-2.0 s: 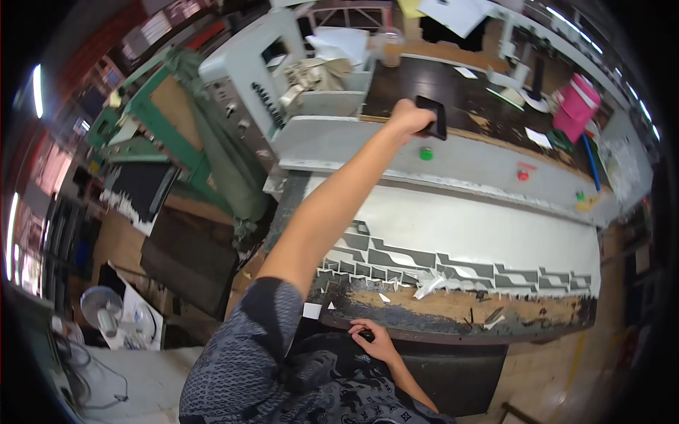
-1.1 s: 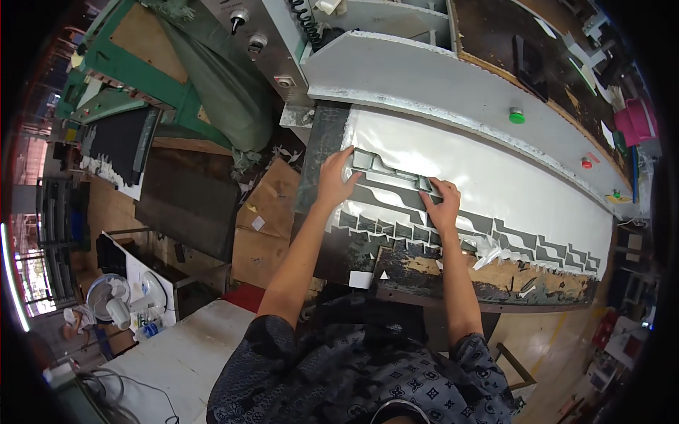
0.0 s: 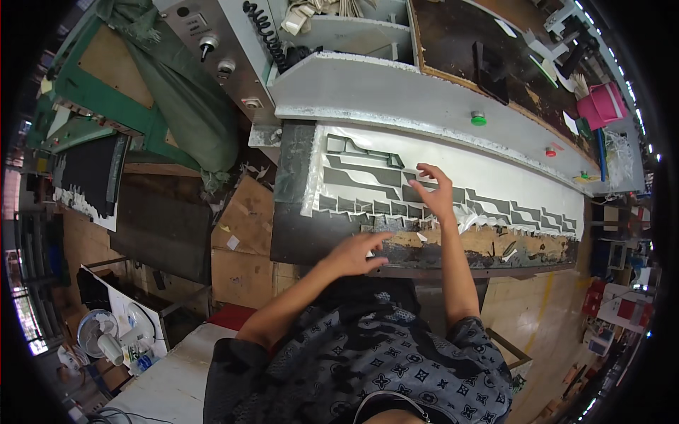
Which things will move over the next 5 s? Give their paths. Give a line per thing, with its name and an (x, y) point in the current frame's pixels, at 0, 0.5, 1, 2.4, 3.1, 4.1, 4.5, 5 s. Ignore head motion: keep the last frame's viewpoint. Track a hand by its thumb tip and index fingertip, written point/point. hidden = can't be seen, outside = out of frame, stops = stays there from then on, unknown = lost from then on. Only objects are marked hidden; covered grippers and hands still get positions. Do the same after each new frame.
green metal cutting die: (364, 153) hidden hidden (351, 131) (345, 144) stops
sliding cutting board with white sheet: (435, 204) (432, 205) (418, 203) (410, 182) stops
left hand: (384, 263)/(389, 239) (365, 270)/(370, 256) (347, 266)/(351, 252) (314, 136)/(319, 120) (320, 145)/(303, 130) (314, 152)/(302, 134) stops
right hand: (411, 184)/(420, 165) (431, 152)/(436, 161) (362, 267)/(372, 256) (385, 174)/(380, 168) (372, 165)/(372, 145) (373, 172)/(381, 168) (374, 174)/(381, 167) (371, 170)/(378, 162)

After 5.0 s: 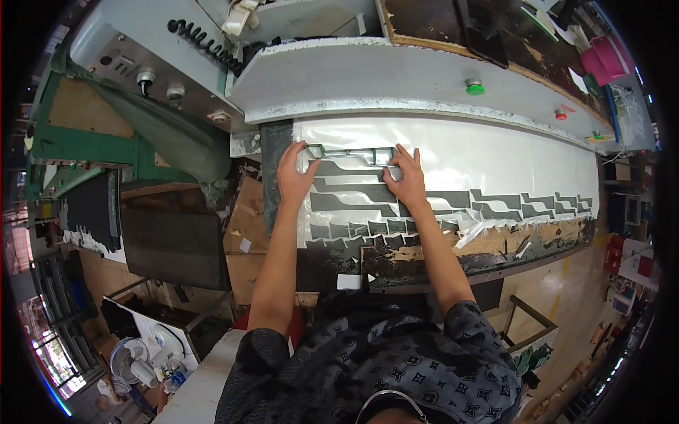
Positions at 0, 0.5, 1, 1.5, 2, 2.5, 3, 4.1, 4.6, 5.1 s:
green metal cutting die: (350, 155) (353, 152) (353, 152) (344, 151) (343, 153) (331, 161) (331, 161) (331, 161) (341, 146) (363, 154)
sliding cutting board with white sheet: (430, 198) (445, 210) (439, 202) (432, 203) (432, 203) (442, 198) (438, 202) (428, 196) (460, 198) (460, 198)
left hand: (318, 161)/(302, 141) (379, 278)/(383, 262) (371, 284)/(369, 274) (319, 160)/(308, 138) (322, 158)/(311, 138) (373, 284)/(375, 267) (366, 283)/(365, 268) (352, 288)/(356, 274) (367, 174)/(369, 150) (330, 165)/(330, 155)
right hand: (385, 171)/(391, 162) (426, 176)/(434, 167) (398, 177)/(404, 165) (386, 168)/(391, 161) (387, 169)/(393, 163) (409, 178)/(418, 173) (418, 189)/(425, 190) (382, 288)/(387, 273) (379, 184)/(391, 160) (371, 173)/(368, 156)

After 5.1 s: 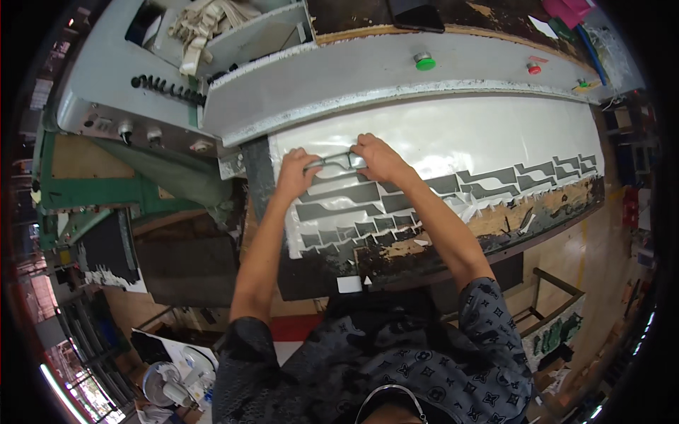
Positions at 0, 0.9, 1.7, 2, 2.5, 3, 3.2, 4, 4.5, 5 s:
green metal cutting die: (334, 161) (249, 341) (476, 384) (564, 332) (570, 292) (420, 307) (460, 303) (454, 148) (447, 153) (437, 160)
white cut fabric strip: hidden hidden (433, 207) (469, 175) (491, 141) (562, 63) (503, 9) stops
left hand: (320, 170)/(318, 161) (332, 265)/(328, 254) (411, 264)/(418, 265) (453, 254)/(457, 264) (456, 259)/(448, 278) (377, 288)/(357, 295) (400, 280)/(392, 285) (395, 151)/(376, 157) (387, 170)/(371, 153) (390, 168)/(378, 156)
right hand: (361, 171)/(355, 155) (316, 274)/(315, 229) (460, 170)/(437, 175) (491, 134)/(475, 136) (530, 100)/(521, 98) (582, 25)/(553, 14) outside (438, 170)/(444, 133) (451, 166)/(450, 148) (456, 164)/(454, 146)

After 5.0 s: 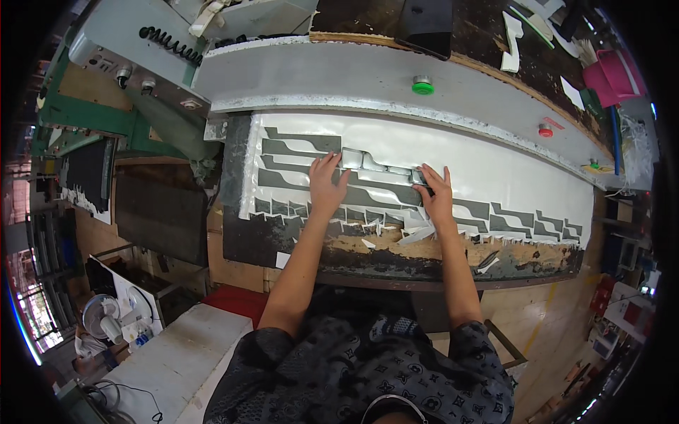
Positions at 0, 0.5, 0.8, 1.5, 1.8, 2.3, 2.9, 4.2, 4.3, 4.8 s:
green metal cutting die: (382, 169) (383, 167) (384, 168) (384, 169) (384, 169) (382, 164) hidden (372, 166) (369, 166) (359, 219)
left hand: (348, 170)/(339, 155) (346, 171)/(339, 163) (346, 172)/(340, 165) (347, 172)/(334, 158) (346, 170)/(339, 162) (344, 178)/(335, 167) (357, 275)/(350, 260) (386, 183)/(388, 167) (389, 176)/(392, 164) (360, 246)/(377, 242)
right hand: (416, 185)/(419, 167) (417, 186)/(423, 169) (419, 187)/(424, 173) (421, 185)/(426, 170) (421, 184)/(425, 169) (416, 182)/(423, 165) (384, 172)/(391, 169) (421, 218)/(427, 208) (425, 191)/(430, 176) (401, 188)/(370, 187)

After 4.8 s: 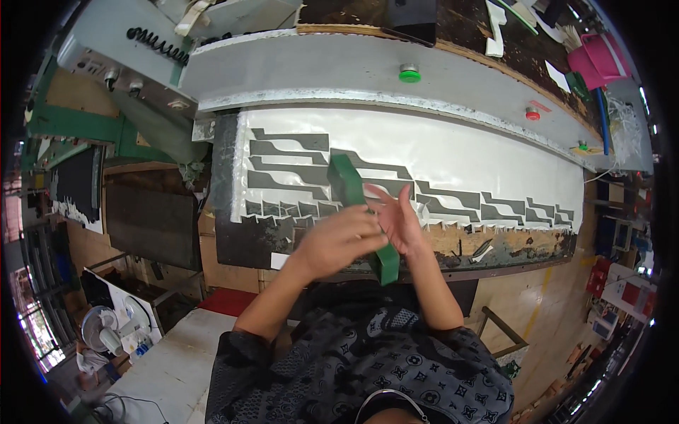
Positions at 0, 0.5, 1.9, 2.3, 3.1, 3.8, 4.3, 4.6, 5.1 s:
green metal cutting die: (363, 215) (328, 232) (373, 146) (374, 146) stops
left hand: (363, 241)/(381, 237) (345, 236)/(329, 207) (340, 149)/(325, 130) (339, 151)/(324, 132) (341, 151)/(323, 131) (350, 152)/(335, 134) (405, 145)/(374, 161) (351, 243)/(339, 236) (335, 262)/(332, 248)
right hand: (401, 183)/(370, 182) (341, 225)/(347, 187) (402, 167)/(407, 163) (402, 167)/(406, 163) (405, 168)/(408, 164) (387, 244)/(394, 237) (366, 275)/(376, 267) (370, 274)/(379, 264) (371, 266)/(382, 253)

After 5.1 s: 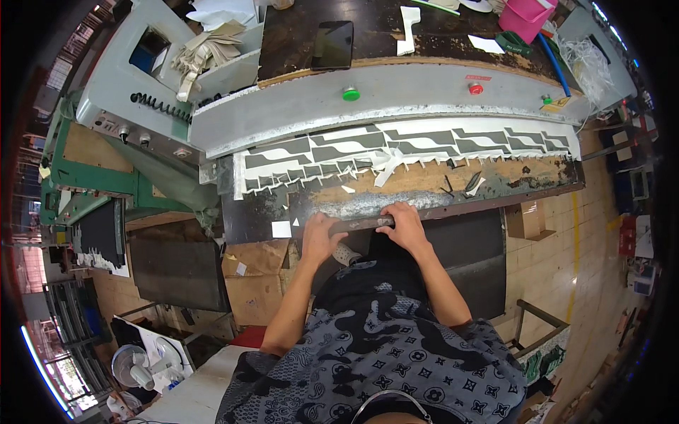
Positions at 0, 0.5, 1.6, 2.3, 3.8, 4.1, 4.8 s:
green metal cutting die: (338, 109) (338, 109) (323, 181) (306, 204) (217, 239) (203, 302) (253, 227)
white cut fabric strip: hidden hidden hidden (369, 194) (310, 236) (456, 115) (351, 20)
left hand: (345, 235)/(339, 223) (335, 164)/(329, 156) (358, 214)/(353, 195) (347, 222)/(351, 198) (210, 274)/(221, 251) (183, 326)/(187, 309) (250, 211)/(250, 207)
right hand: (379, 232)/(385, 216) (380, 182)/(384, 171) (342, 220)/(340, 176) (342, 188)/(335, 186) (313, 184)/(306, 202) (482, 82)/(466, 83) outside

